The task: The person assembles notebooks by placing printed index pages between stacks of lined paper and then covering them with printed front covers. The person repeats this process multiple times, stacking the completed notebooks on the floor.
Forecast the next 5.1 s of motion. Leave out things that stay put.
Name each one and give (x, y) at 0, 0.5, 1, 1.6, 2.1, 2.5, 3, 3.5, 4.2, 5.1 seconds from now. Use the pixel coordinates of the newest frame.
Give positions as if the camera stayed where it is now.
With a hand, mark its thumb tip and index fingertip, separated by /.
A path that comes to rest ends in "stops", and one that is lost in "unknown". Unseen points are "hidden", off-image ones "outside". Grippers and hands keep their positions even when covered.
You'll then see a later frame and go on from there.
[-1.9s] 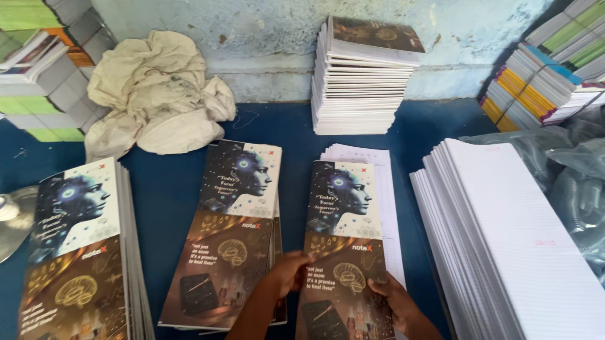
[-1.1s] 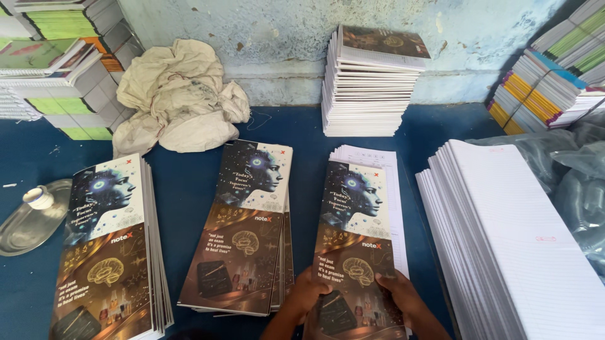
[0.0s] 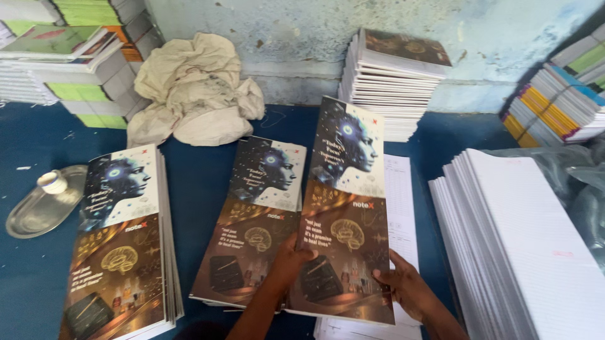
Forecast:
assembled notebook with printed noteX cover: (344, 206) (269, 182) (173, 188) (112, 216) (111, 235) (113, 236) (113, 237) (118, 239) (119, 232) (119, 232)
left hand: (314, 254)/(315, 234) (237, 236)/(236, 213) (141, 247)/(140, 233) (76, 277)/(72, 249) (77, 294)/(78, 276) (84, 294)/(69, 277) (90, 295)/(77, 273) (93, 292)/(54, 269) (222, 238)/(208, 211) (325, 271)/(328, 262)
right hand: (373, 272)/(377, 253) (297, 241)/(301, 218) (203, 240)/(215, 212) (142, 261)/(155, 235) (138, 278)/(146, 259) (136, 279)/(150, 262) (129, 281)/(151, 267) (142, 248)/(169, 227) (257, 234)/(270, 214) (384, 280)/(392, 270)

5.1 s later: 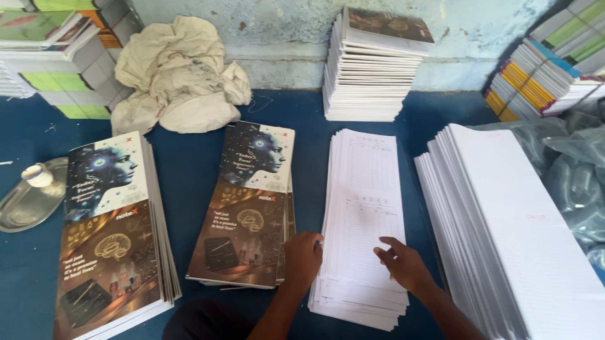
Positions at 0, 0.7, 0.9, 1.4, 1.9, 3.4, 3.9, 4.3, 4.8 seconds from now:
left hand: (318, 246)/(321, 237) (357, 287)/(356, 266) (360, 290)/(359, 270) (356, 283)/(357, 273) (375, 273)/(370, 273) (305, 241)/(290, 225) (305, 255)/(288, 233) (308, 249)/(303, 245) (295, 258)/(293, 250)
right hand: (375, 251)/(382, 242) (407, 271)/(418, 269) (404, 277)/(417, 273) (411, 275)/(415, 282) (412, 259)/(419, 268) (421, 267)/(422, 269) (422, 274)/(427, 279) stops

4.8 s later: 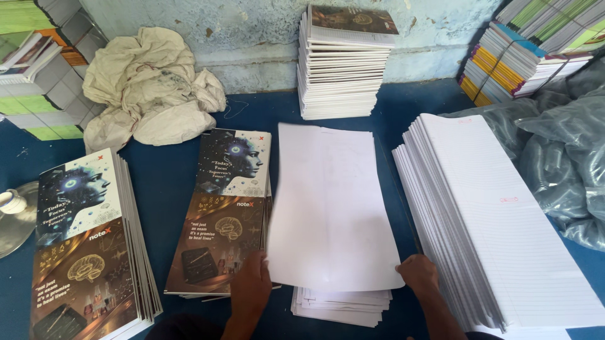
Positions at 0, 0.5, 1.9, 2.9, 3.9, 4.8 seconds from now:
folded bundle of lined paper: (493, 203) (493, 203) (493, 203) (487, 200) (478, 205) (460, 209)
left hand: (266, 262)/(263, 254) (258, 270)/(257, 263) (260, 264)/(254, 267) (343, 260)/(336, 258) (462, 268)/(451, 253) (430, 259)/(425, 249)
right hand: (397, 268)/(402, 269) (396, 275)/(404, 281) (429, 204)/(438, 197) (461, 229)/(473, 219) (431, 216)/(444, 220) (487, 221)/(491, 235)

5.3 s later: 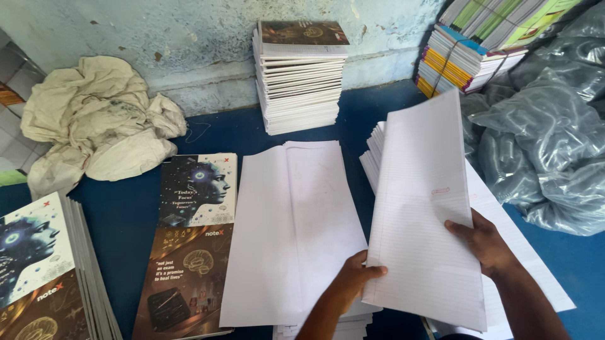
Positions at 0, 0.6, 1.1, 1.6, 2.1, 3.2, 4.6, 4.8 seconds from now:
folded white index sheet: (295, 231) (288, 230) (283, 231) (284, 229) (290, 227) (310, 227) (320, 207) (321, 205)
folded bundle of lined paper: (423, 203) (363, 209) (346, 217) (343, 217) (330, 217) (347, 215) (360, 196) (360, 196)
left hand: (387, 269)/(381, 257) (257, 276)/(228, 263) (238, 288)/(224, 273) (244, 283)/(244, 257) (273, 284)/(277, 255) (279, 242)/(271, 242) (281, 202)/(291, 204) (281, 199)/(291, 200)
right hand: (448, 224)/(451, 212) (385, 229)/(387, 215) (367, 238)/(368, 229) (364, 237)/(366, 227) (349, 235)/(350, 226) (342, 243)/(343, 234) (352, 228)/(355, 220) (354, 229)/(354, 220)

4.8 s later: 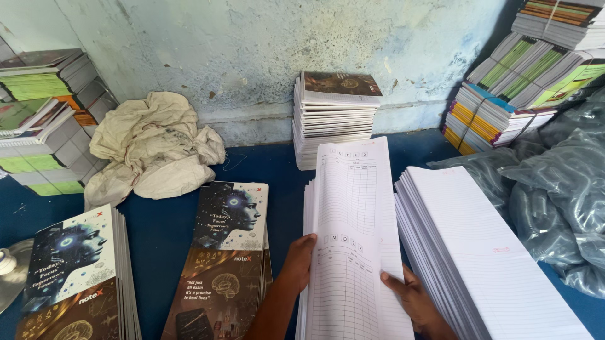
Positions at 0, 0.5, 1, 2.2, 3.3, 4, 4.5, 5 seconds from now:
folded white index sheet: (350, 246) (349, 246) (351, 247) (360, 254) (336, 285) (335, 287) (335, 292) (337, 292)
left hand: (312, 236)/(320, 238) (312, 235)/(320, 237) (326, 239)/(327, 239) (347, 240)/(350, 235) (314, 280)/(313, 284) (312, 324)/(313, 319) stops
right hand: (381, 273)/(381, 264) (380, 273)/(382, 266) (392, 262)/(381, 266) (388, 275)/(375, 281) (357, 309)/(362, 307) (356, 314)/(361, 314) (357, 322)/(362, 320) (359, 322)/(366, 320)

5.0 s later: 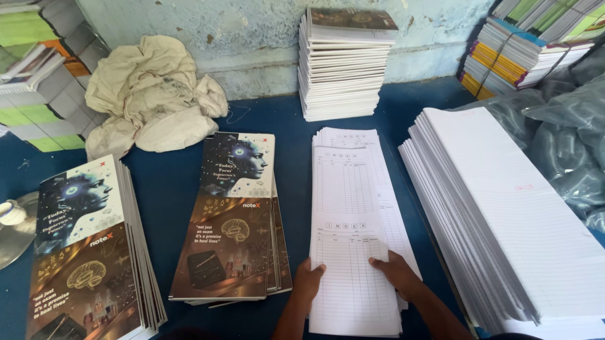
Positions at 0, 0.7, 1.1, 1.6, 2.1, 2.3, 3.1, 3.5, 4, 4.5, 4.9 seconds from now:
folded white index sheet: (347, 233) (348, 233) (355, 227) (356, 224) (357, 223) (359, 223) (362, 218) (381, 210) (385, 204) (389, 201) (379, 202)
printed noteX cover sheet: (231, 209) (231, 209) (231, 209) (233, 209) (244, 203) (245, 202) (266, 192) (287, 204) (298, 203) (299, 208) (301, 201)
left hand: (323, 265)/(323, 262) (325, 265)/(325, 262) (319, 267)/(319, 267) (275, 276)/(247, 250) (292, 288)/(279, 256) (292, 287)/(272, 253) (290, 242)/(289, 241) (313, 255)/(311, 258) (324, 257)/(321, 262) (314, 252)/(312, 264) (318, 253)/(318, 263)
right hand: (370, 260)/(376, 259) (371, 252)/(376, 247) (380, 248)/(383, 236) (381, 245)/(382, 235) (379, 244)/(383, 233) (381, 244)/(383, 233) (385, 239)/(388, 230) (404, 232)/(405, 222) (410, 226)/(410, 216) (416, 225)/(417, 212) (403, 226)/(403, 213)

